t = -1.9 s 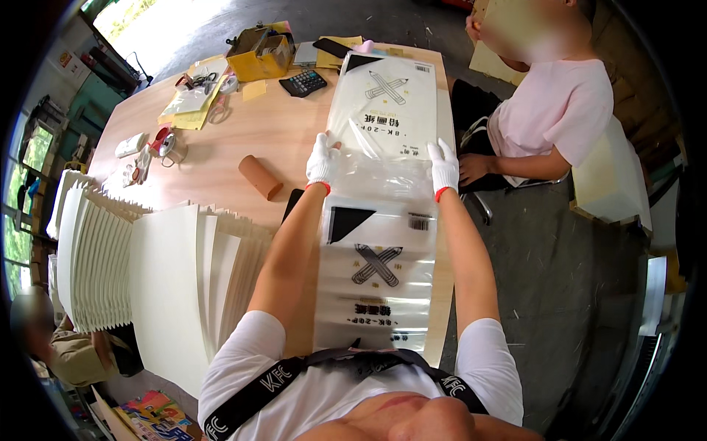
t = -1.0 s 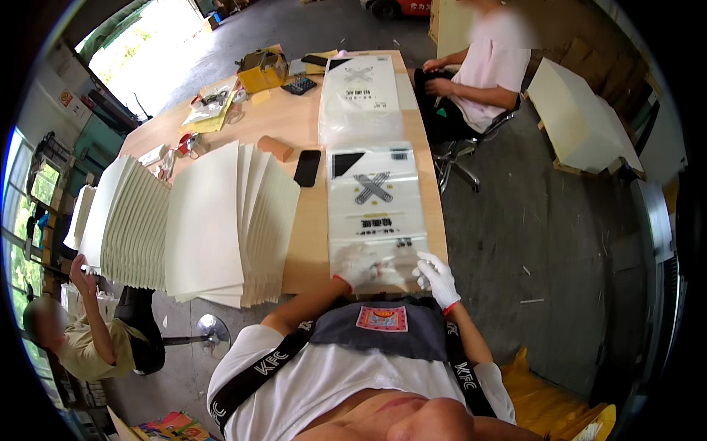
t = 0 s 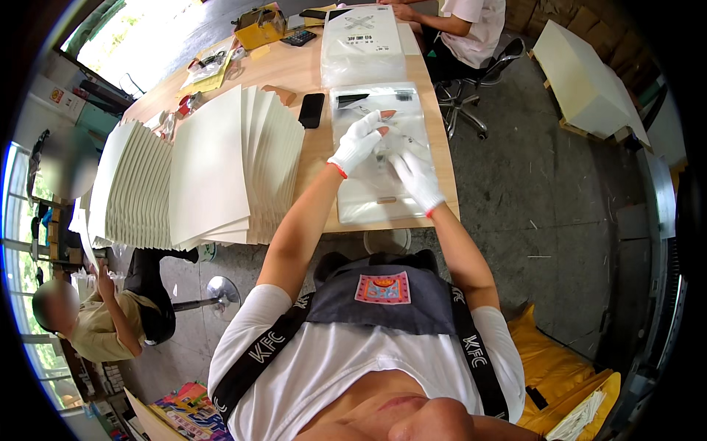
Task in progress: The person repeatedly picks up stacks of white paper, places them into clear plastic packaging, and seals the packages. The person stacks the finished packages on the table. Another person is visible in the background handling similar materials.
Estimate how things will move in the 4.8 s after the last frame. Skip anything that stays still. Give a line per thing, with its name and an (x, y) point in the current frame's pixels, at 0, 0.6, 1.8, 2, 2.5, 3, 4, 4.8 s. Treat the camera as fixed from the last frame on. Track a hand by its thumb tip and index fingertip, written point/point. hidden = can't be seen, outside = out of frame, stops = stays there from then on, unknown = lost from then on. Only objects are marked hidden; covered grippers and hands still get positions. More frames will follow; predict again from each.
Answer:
clear plastic bag with pencil print: (381, 143) (357, 147) (357, 147) (357, 147) (366, 149) (363, 160) (368, 152) (376, 200)
stack of white paper sheets: (209, 165) (209, 165) (262, 210) (264, 200) (447, 184) (411, 208) (383, 182) (376, 208)
left hand: (386, 131)/(394, 114) (312, 218)/(303, 215) (227, 273)/(232, 254) (274, 278)/(250, 241) (369, 160)/(364, 138) (386, 221)/(399, 214) (390, 191)/(398, 187) (332, 283)/(326, 286)
right hand: (393, 164)/(395, 160) (343, 167)/(347, 176) (297, 184)/(285, 167) (287, 212)/(276, 186) (445, 232)/(453, 220) (429, 216)/(423, 212) (386, 222)/(394, 192) (425, 281)/(434, 282)

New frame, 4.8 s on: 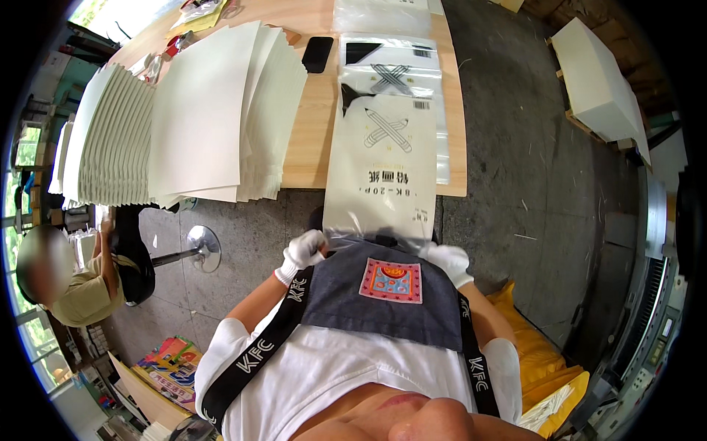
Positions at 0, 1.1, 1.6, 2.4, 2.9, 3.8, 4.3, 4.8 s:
clear plastic bag with pencil print: (384, 160) (386, 132) (424, 47) outside outside stops
stack of white paper sheets: (383, 168) (386, 130) (424, 48) outside outside stops
clear plastic bag with pencil print: (393, 68) (393, 68) (393, 68) (393, 68) (393, 68) (401, 100) (405, 99) (388, 110)
left hand: (326, 245)/(320, 248) (342, 181)/(345, 181) (443, 140)/(429, 137) (335, 5)/(337, 11) (372, 102)/(373, 95) (394, 120)/(396, 121) (417, 93)/(420, 89) (372, 136)/(366, 102)
right hand: (424, 252)/(433, 253) (434, 188)/(429, 200) (428, 163)/(421, 153) (414, 0)/(419, 2) (443, 94)/(441, 87) (410, 130)/(409, 136) (408, 116)/(410, 110) (402, 157)/(402, 153)

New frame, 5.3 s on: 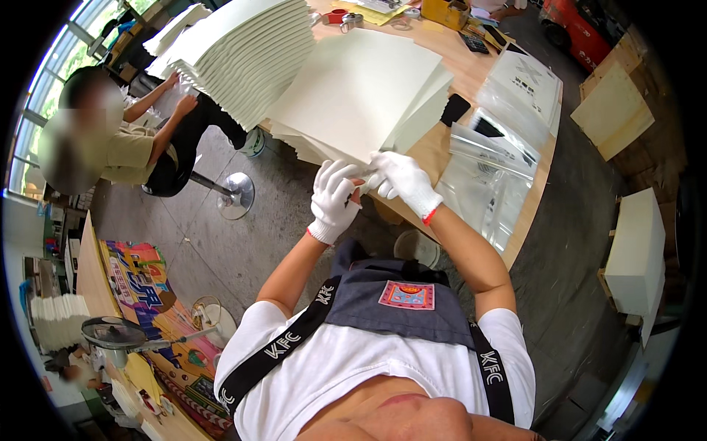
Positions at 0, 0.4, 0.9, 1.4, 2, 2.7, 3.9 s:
clear plastic bag with pencil print: (486, 182) (486, 182) (486, 182) (486, 182) (503, 196) (474, 202) (464, 209)
stack of white paper sheets: (353, 94) (354, 110) (372, 156) (561, 229) (496, 253) (475, 214) (471, 204)
left hand: (355, 189)/(358, 182) (322, 185)/(333, 188) (317, 194)/(321, 163) (488, 193)/(490, 160) (478, 258)/(493, 256) (449, 270)/(458, 267) (407, 227)/(405, 225)
right hand: (378, 151)/(373, 171) (391, 156)/(384, 181) (423, 170)/(414, 149) (520, 266)/(525, 258) (501, 266)/(496, 264) (483, 265)/(502, 261) (477, 272)/(471, 278)

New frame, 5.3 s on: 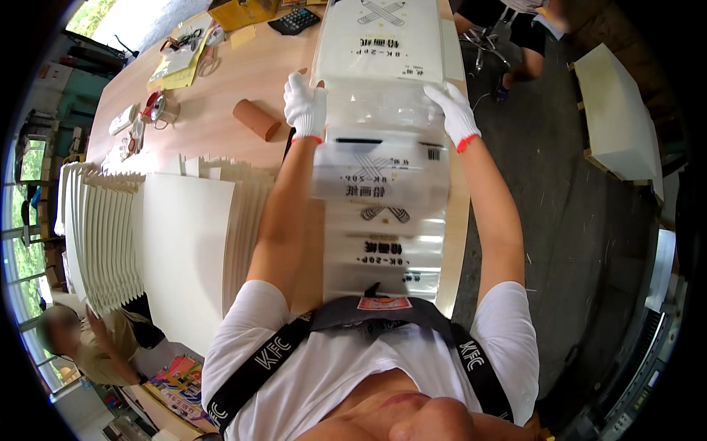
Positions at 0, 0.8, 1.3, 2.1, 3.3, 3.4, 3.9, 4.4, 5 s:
clear plastic bag with pencil print: (373, 176) (392, 177) (431, 276) (392, 268) (343, 234) (335, 203) (348, 226) (348, 236) (368, 248)
left hand: (320, 85)/(311, 78) (364, 156)/(357, 155) (337, 211)/(318, 191) (344, 142)/(337, 133) (337, 279)/(340, 283) (349, 264)/(354, 261) (349, 255)/(349, 240) (353, 272)/(352, 269) (346, 222)/(355, 206)
right hand: (430, 88)/(429, 85) (427, 245)/(421, 233) (419, 212)/(416, 194) (440, 304)/(438, 306) (459, 151)/(450, 147) (458, 184)/(450, 179) (427, 300)/(421, 289) (393, 302)/(386, 293) (410, 275)/(414, 278)

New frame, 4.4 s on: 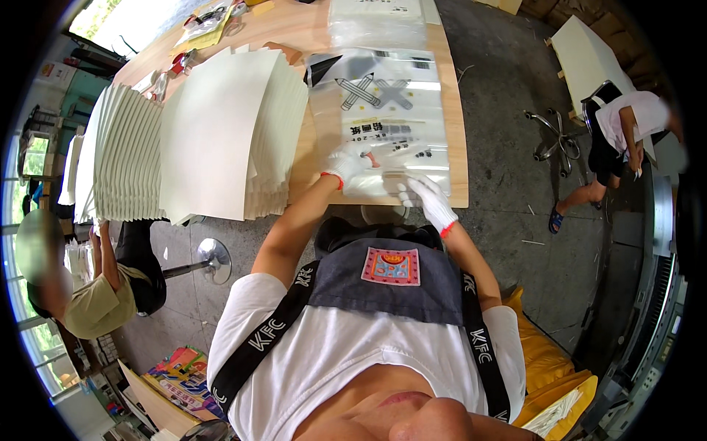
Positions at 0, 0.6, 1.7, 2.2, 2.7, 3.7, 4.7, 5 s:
clear plastic bag with pencil print: (365, 119) (384, 115) (360, 124) (360, 124) (360, 124) (381, 89) (388, 125) (385, 145)
stack of white paper sheets: (210, 135) (210, 135) (210, 135) (255, 151) (318, 155) (422, 163) (397, 152) (388, 171)
left hand: (370, 163)/(369, 162) (364, 92)/(370, 80) (250, 216)/(234, 199) (317, 241)/(311, 240) (270, 234)/(271, 211) (377, 96)/(379, 80) (400, 172)/(408, 166) (372, 211)/(376, 204)
right hand: (411, 179)/(404, 178) (423, 157)/(426, 168) (342, 189)/(341, 193) (280, 155)/(270, 133) (362, 167)/(346, 150) (452, 228)/(461, 224) (396, 207)/(395, 179) (432, 193)/(443, 190)

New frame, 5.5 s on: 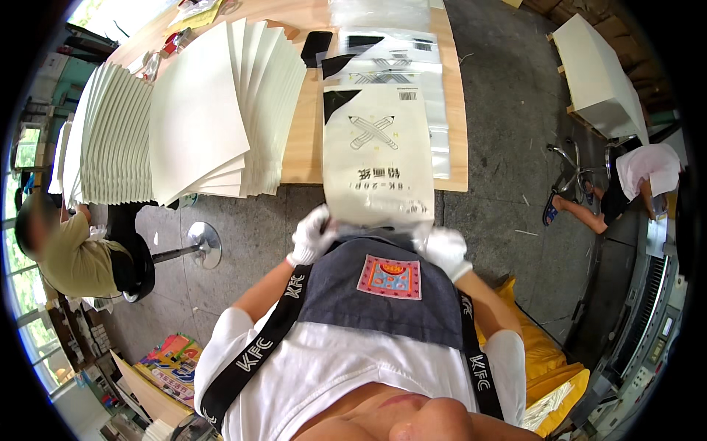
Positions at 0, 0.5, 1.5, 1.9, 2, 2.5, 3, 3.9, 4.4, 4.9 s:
clear plastic bag with pencil print: (377, 157) (374, 141) outside outside outside stops
stack of white paper sheets: (377, 154) (374, 135) outside outside outside stops
clear plastic bag with pencil print: (376, 71) (376, 71) (376, 71) (376, 71) (376, 71) (402, 19) (406, 75) (400, 93) (411, 99) (424, 79)
left hand: (335, 219)/(327, 221) (320, 205)/(322, 208) outside (330, 2)/(326, 5) (331, 6)/(322, 6) (367, 145)/(362, 138) (381, 155)/(377, 145) (368, 144)/(372, 143) (377, 104)/(379, 98) (421, 92)/(431, 80)
right hand: (419, 230)/(430, 239) (435, 206)/(437, 210) outside (412, 3)/(412, 6) (414, 11)/(416, 11) (454, 141)/(450, 135) (434, 181)/(429, 173) (418, 189)/(413, 182) (407, 148)/(412, 148) (385, 112)/(389, 94)

